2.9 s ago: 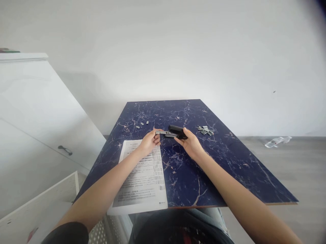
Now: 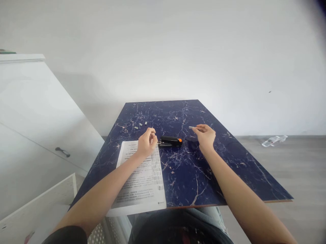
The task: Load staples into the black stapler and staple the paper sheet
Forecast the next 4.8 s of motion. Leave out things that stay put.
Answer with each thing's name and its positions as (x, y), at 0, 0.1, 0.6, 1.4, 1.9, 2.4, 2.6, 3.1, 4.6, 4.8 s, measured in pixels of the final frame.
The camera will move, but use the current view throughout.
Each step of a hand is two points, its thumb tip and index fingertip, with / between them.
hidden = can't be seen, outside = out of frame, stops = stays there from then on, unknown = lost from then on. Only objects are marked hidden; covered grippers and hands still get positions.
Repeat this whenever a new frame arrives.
silver staple strip: (191, 127) (195, 128) (203, 128) hidden hidden hidden hidden hidden hidden hidden
left hand: (157, 139)/(156, 135) (155, 139)/(156, 135) (154, 138)/(154, 135) (154, 144)/(157, 139) (159, 144)/(162, 139) (160, 143)/(160, 138) stops
right hand: (193, 128)/(196, 127) (197, 129)/(200, 128) (206, 128)/(208, 127) (178, 143)/(176, 137) (178, 146)/(177, 140) (178, 146)/(177, 140) (178, 146)/(177, 141) (178, 146)/(176, 140) (167, 144)/(162, 135) (168, 143)/(161, 135)

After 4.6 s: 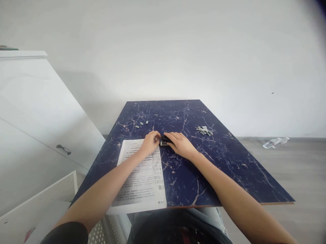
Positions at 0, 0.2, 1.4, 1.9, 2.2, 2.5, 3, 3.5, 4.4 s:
black stapler with orange button: (167, 140) (167, 140) (215, 150) (215, 151) (215, 151) (217, 151) (221, 155) stops
left hand: (157, 141)/(161, 139) (156, 140)/(160, 139) (156, 141)/(160, 140) (156, 141)/(160, 140) (156, 141)/(160, 140) (157, 141)/(160, 140) (164, 145)/(163, 145) stops
right hand: (169, 143)/(163, 135) (170, 142)/(162, 134) (218, 150)/(215, 140) (218, 151)/(215, 140) (216, 150)/(215, 140) (212, 148)/(214, 142) (170, 141)/(171, 144) stops

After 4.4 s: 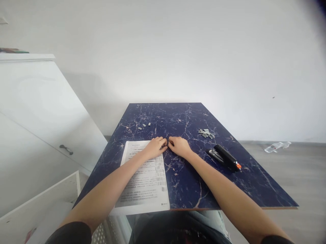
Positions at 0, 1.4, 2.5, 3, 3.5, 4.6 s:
black stapler with orange button: (224, 158) hidden (168, 142) (173, 140) (176, 141) (176, 141)

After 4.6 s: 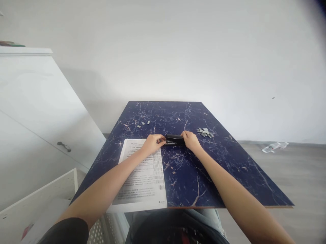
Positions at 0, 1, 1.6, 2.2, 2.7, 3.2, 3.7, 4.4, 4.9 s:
short silver staple strip: (139, 126) (139, 126) (139, 126) (139, 126) hidden hidden hidden (153, 130) (155, 131)
left hand: (166, 142)/(166, 141) (165, 142)/(166, 141) (161, 143)/(161, 142) (156, 135)/(154, 137) (139, 131)/(143, 127) (139, 131)/(143, 130) (146, 128)/(147, 127) (152, 129)/(154, 127) (160, 132)/(159, 132)

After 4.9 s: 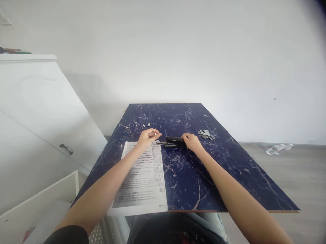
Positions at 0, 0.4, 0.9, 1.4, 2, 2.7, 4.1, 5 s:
short silver staple strip: (155, 134) (163, 142) (164, 142) (163, 142) (163, 143) (163, 143) hidden hidden
left hand: (161, 135)/(159, 134) (165, 144)/(164, 143) (165, 144)/(163, 145) (165, 145)/(163, 145) (164, 144)/(162, 145) (163, 145)/(162, 145) (161, 144)/(160, 143) (158, 145)/(158, 146)

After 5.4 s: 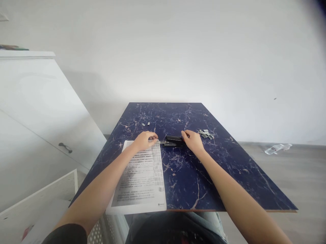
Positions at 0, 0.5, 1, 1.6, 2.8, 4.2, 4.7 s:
black stapler with orange button: (175, 141) (175, 141) (175, 141) (176, 141) (177, 141) (180, 141) (204, 148)
left hand: (156, 140)/(158, 139) (158, 144)/(159, 142) (162, 142)/(161, 139) (159, 139)/(161, 140) (162, 143)/(163, 140) (157, 141)/(158, 141) (157, 140)/(158, 141)
right hand: (183, 132)/(184, 139) (182, 132)/(177, 137) (180, 149)/(178, 139) (182, 148)/(180, 140) (181, 148)/(180, 140) (181, 144)/(179, 138) (206, 151)/(202, 146)

